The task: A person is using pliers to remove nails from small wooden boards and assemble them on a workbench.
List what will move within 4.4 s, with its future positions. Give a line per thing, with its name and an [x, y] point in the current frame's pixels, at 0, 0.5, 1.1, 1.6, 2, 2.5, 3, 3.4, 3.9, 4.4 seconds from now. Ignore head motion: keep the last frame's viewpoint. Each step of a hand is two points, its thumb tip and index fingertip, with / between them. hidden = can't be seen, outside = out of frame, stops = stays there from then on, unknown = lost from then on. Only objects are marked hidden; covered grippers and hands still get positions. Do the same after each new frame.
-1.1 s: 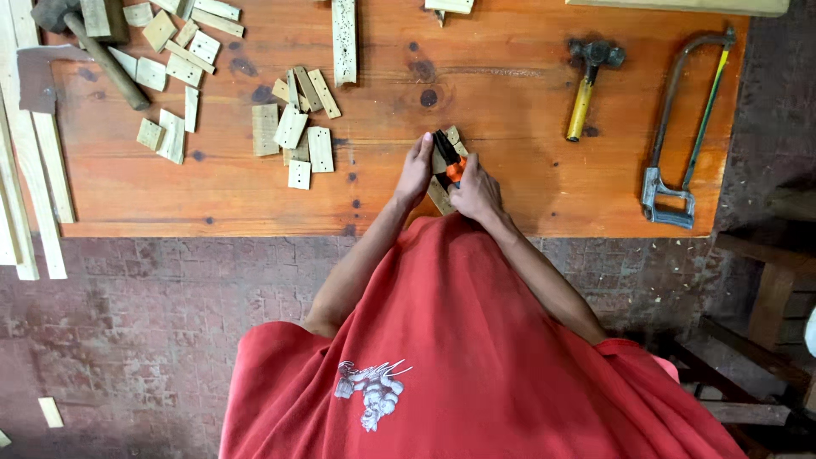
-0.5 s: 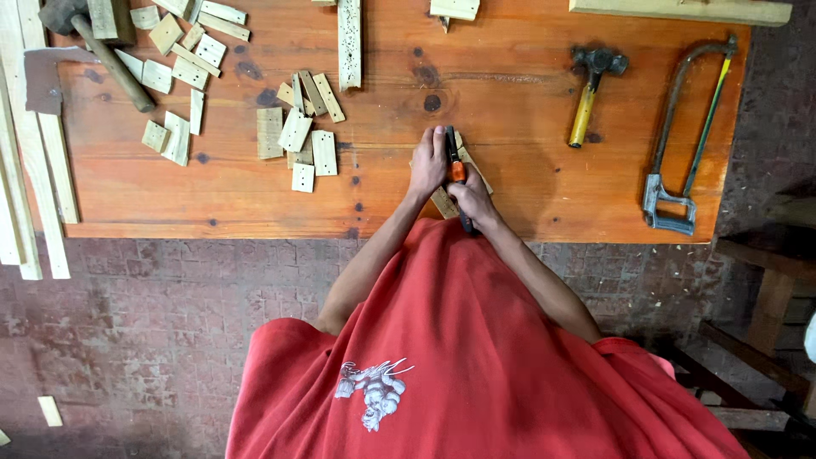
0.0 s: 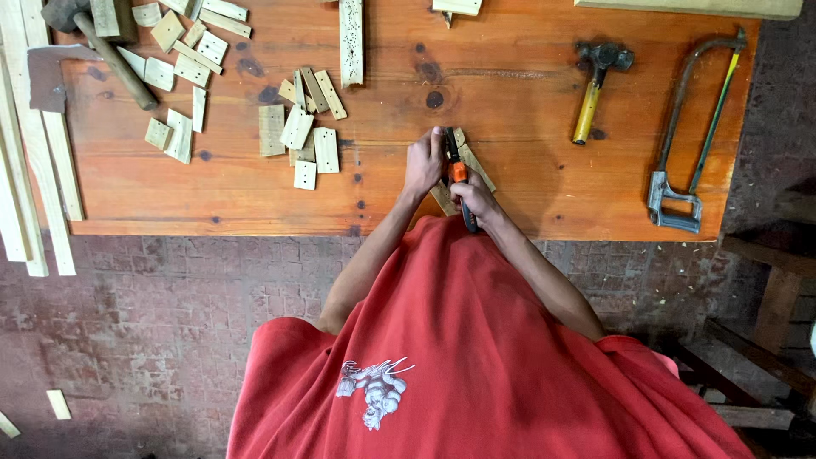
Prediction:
orange-handled pliers: [458, 173] [458, 175] [485, 169] [477, 178] [444, 183] [422, 191] [442, 190] [458, 198] [435, 193] [436, 194]
small pale wooden piece with holes: hidden hidden [414, 170] [406, 176] [361, 175] [310, 174] [300, 174] stops
small tan square wooden piece: hidden hidden [439, 148] [439, 148] [439, 148] [439, 148] [439, 148] [440, 147] [336, 187] hidden
left hand: [438, 129]/[443, 147] [435, 131]/[437, 157] [405, 145]/[425, 165] [402, 153]/[412, 177] [334, 158]/[330, 150] [307, 166]/[303, 158] [395, 163]/[393, 153] [441, 162]/[433, 137] [341, 199]/[328, 176] [340, 197]/[338, 174]
right hand: [451, 197]/[450, 182] [451, 200]/[450, 182] [472, 191]/[471, 174] [464, 197]/[464, 179] [433, 205]/[433, 190] [413, 211]/[412, 195] [429, 209]/[433, 191] [444, 215]/[447, 199] [424, 211]/[423, 196] [425, 213]/[425, 197]

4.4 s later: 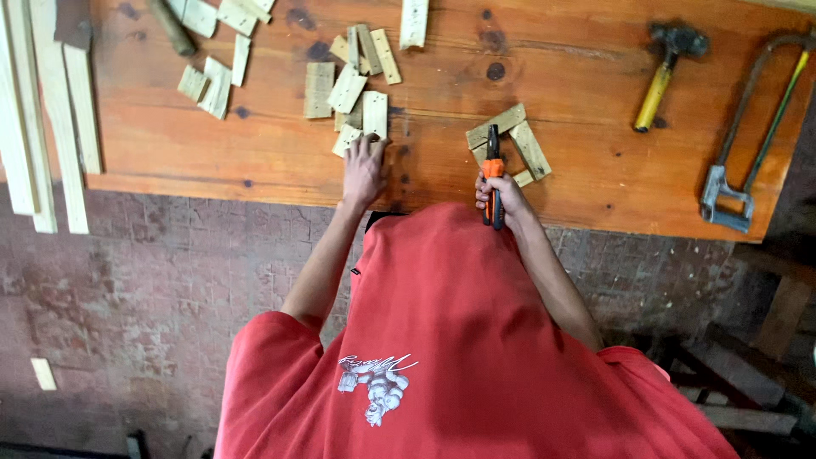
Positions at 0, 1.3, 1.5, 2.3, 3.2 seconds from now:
orange-handled pliers: [493, 171] [591, 114] [597, 116] [574, 140] [569, 159]
left hand: [387, 168]/[389, 143] [586, 16]/[577, 34] outside [580, 27]/[576, 34] [489, 144]/[491, 123]
right hand: [480, 191]/[480, 174] [579, 129]/[575, 113] [587, 132]/[583, 115] [570, 159]/[576, 152] [554, 174]/[585, 158]

